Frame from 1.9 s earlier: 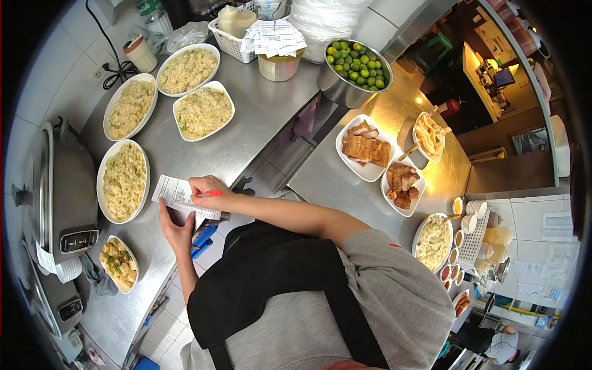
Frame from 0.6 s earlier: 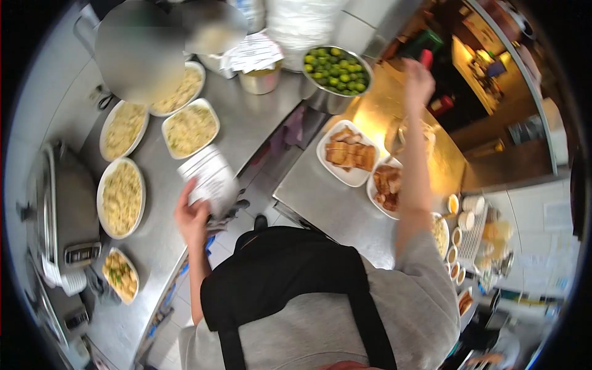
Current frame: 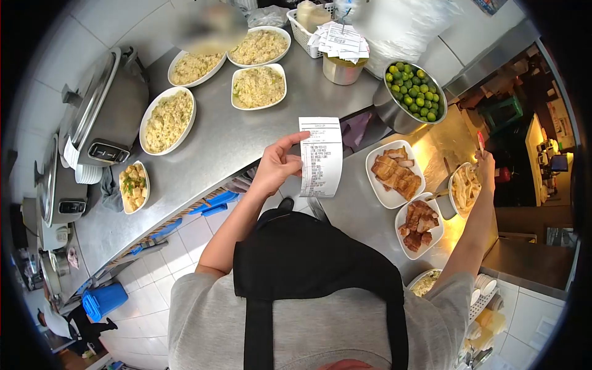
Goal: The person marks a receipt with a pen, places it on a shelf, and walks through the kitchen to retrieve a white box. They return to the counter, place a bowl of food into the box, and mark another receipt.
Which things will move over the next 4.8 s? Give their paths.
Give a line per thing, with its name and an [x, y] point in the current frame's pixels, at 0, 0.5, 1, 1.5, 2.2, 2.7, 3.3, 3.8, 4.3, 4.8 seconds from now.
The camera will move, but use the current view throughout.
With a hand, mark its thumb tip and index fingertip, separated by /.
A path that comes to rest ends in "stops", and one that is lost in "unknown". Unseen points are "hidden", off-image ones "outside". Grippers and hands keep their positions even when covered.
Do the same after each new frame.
long printed receipt: [321, 156] [313, 163] [306, 170] [324, 173] [256, 140] [298, 134] [326, 189] [377, 193] [386, 185] [361, 181]
red pen: [481, 142] [485, 147] [497, 142] [425, 127] hidden hidden [404, 266] [426, 258] [428, 259] [380, 207]
wooden clothespin: hidden hidden hidden [393, 142] [293, 131] [243, 131] stops
white plate of sliced golden pork: [395, 173] [395, 173] [395, 173] [395, 173] [395, 173] [395, 173] [395, 173] [418, 171] [432, 165] [429, 163]
white plate of dark pork chunks: [419, 226] [419, 226] [419, 226] [419, 226] [419, 226] [419, 226] [419, 226] [434, 222] [439, 220] [439, 220]
left hand: [300, 160]/[308, 134] [298, 164]/[298, 139] [290, 182]/[293, 152] [306, 166]/[317, 146] [230, 140]/[241, 114] [274, 135]/[295, 109] [346, 160]/[347, 168] [396, 165]/[392, 172] [403, 168]/[403, 170] [354, 175]/[362, 155]
right hand: [478, 151]/[478, 151] [482, 156]/[483, 154] [492, 151]/[493, 152] [423, 155]/[425, 152] [257, 134]/[258, 131] [306, 169]/[305, 168] [410, 257]/[411, 253] [430, 248]/[430, 245] [433, 250]/[429, 243] [384, 194]/[375, 186]

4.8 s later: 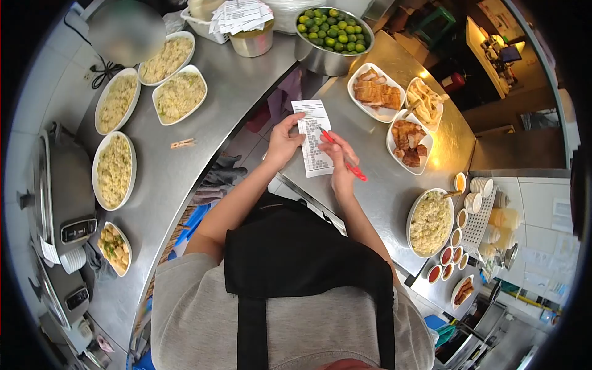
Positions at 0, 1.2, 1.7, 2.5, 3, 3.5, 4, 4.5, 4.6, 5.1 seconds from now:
long printed receipt: [314, 137] [317, 140] [313, 145] [310, 145] [268, 102] [244, 58] [262, 43] [282, 6] outside hidden
red pen: [343, 154] [334, 158] [368, 165] [378, 170] [334, 119] [298, 59] [316, 47] [349, 10] outside hidden
left hand: [305, 134]/[305, 112] [303, 145]/[305, 121] [295, 142]/[306, 121] [289, 152]/[296, 122] [238, 107]/[244, 75] [213, 59]/[220, 33] [233, 40]/[243, 16] [227, 32]/outside [210, 22]/outside [119, 0]/outside
right hand: [342, 139]/[329, 135] [323, 136]/[325, 138] [352, 153]/[337, 144] [360, 162]/[335, 142] [309, 107]/[287, 93] [270, 48]/[254, 43] [292, 35]/[276, 28] outside outside unknown

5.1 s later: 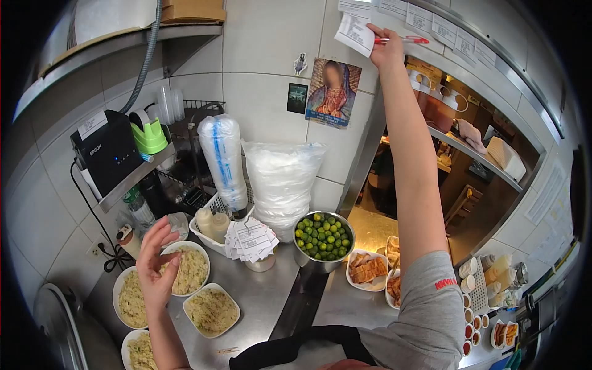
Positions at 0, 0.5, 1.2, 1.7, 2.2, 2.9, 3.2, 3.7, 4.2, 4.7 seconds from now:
long printed receipt: [356, 32] [369, 32] [370, 20] [365, 25] [365, 25] [365, 25] [365, 25] [365, 25] hidden hidden
red pen: [403, 40] [414, 34] [418, 27] [239, 277] [250, 274] [250, 274] [250, 274] [250, 274] hidden hidden
small order ticket: hidden hidden hidden hidden [275, 212] [441, 238] [507, 73] [496, 67] hidden hidden
small order ticket: hidden hidden hidden hidden [233, 183] [381, 257] [353, 275] [324, 292] [428, 305] outside
small order ticket: hidden hidden hidden hidden [186, 172] [342, 279] [319, 294] [293, 308] [398, 294] [464, 335]
left hand: [178, 254]/[170, 224] [187, 251]/[180, 220] [135, 223]/[130, 201] [82, 127]/[79, 128] [263, 236]/[259, 240] [379, 255]/[384, 235] [352, 275]/[349, 255] [320, 292]/[317, 281] [424, 307]/[423, 298] [469, 334]/[475, 337]
right hand: [385, 26]/[368, 21] [393, 25]/[383, 20] [397, 17]/[389, 13] [250, 283]/[249, 276] [328, 247]/[330, 209] [460, 238]/[453, 231] [516, 90]/[513, 78] [506, 76]/[505, 69] [444, 308]/[439, 296] outside

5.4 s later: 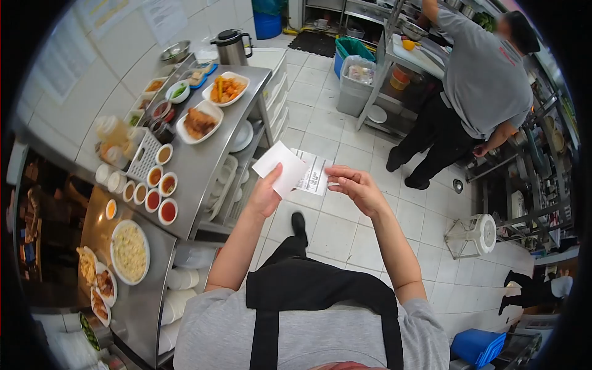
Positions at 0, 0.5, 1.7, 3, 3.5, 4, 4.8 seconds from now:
small order ticket: [312, 172] [364, 28] hidden hidden hidden hidden hidden
small order ticket: [279, 168] [315, 52] [363, 22] [517, 269] [528, 292] [541, 272] [572, 224]
left hand: [279, 159]/[295, 154] [317, 51]/[320, 50] [364, 17]/[373, 22] [519, 266]/[518, 268] [531, 288]/[531, 287] [542, 270]/[542, 270] [554, 239]/[554, 237]
right hand: [339, 177]/[329, 169] [381, 35]/[377, 34] [417, 10]/[417, 13] [516, 272]/[513, 271] [526, 297]/[525, 297] [543, 280]/[544, 277] [572, 231]/[571, 229]

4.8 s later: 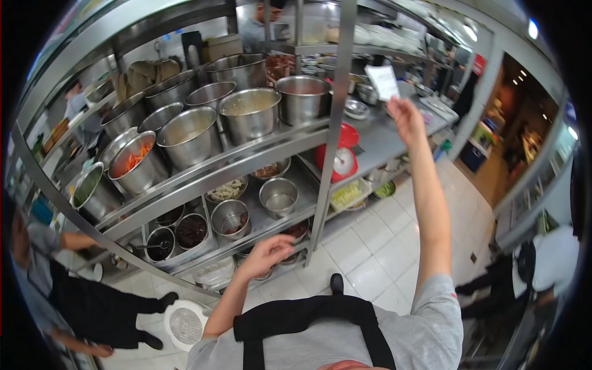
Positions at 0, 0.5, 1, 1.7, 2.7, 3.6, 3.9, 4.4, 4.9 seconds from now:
left hand: [286, 247]/[291, 237] [278, 252]/[272, 246] unknown
right hand: [404, 97]/[394, 95] [352, 3]/[342, 1] unknown

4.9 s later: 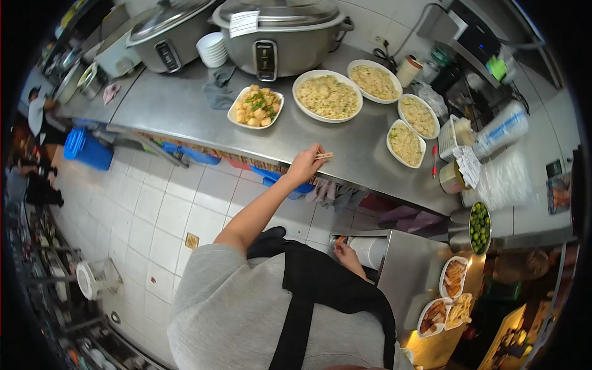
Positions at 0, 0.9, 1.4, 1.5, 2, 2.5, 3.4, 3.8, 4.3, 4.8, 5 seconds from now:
wooden clothespin: [323, 156] [371, 195] [430, 164] [430, 164] hidden hidden hidden hidden hidden hidden hidden
small order ticket: hidden hidden [490, 20] [490, 20] [490, 20] [493, 24] [456, 177] hidden hidden hidden hidden
small order ticket: hidden hidden hidden hidden hidden hidden [432, 144] [390, 95] [348, 67] [336, 68] [306, 51]
left hand: [323, 158]/[321, 152] [362, 193]/[352, 194] [410, 179]/[408, 166] [416, 170]/[414, 160] [468, 12]/[464, 10] [485, 19]/[481, 16] [433, 135]/[433, 115] [385, 96]/[386, 93] [341, 67]/[341, 61] [329, 67]/[328, 63] [301, 50]/[299, 48]
right hand: [335, 248]/[337, 242] [325, 265]/[327, 263] [366, 286]/[367, 276] [375, 283]/[376, 272] [423, 254]/[427, 245] [446, 229]/[449, 221] [463, 186]/[472, 180] [451, 95]/[451, 93] [505, 59]/[502, 64] [506, 70]/[507, 73] [509, 77]/[508, 80]

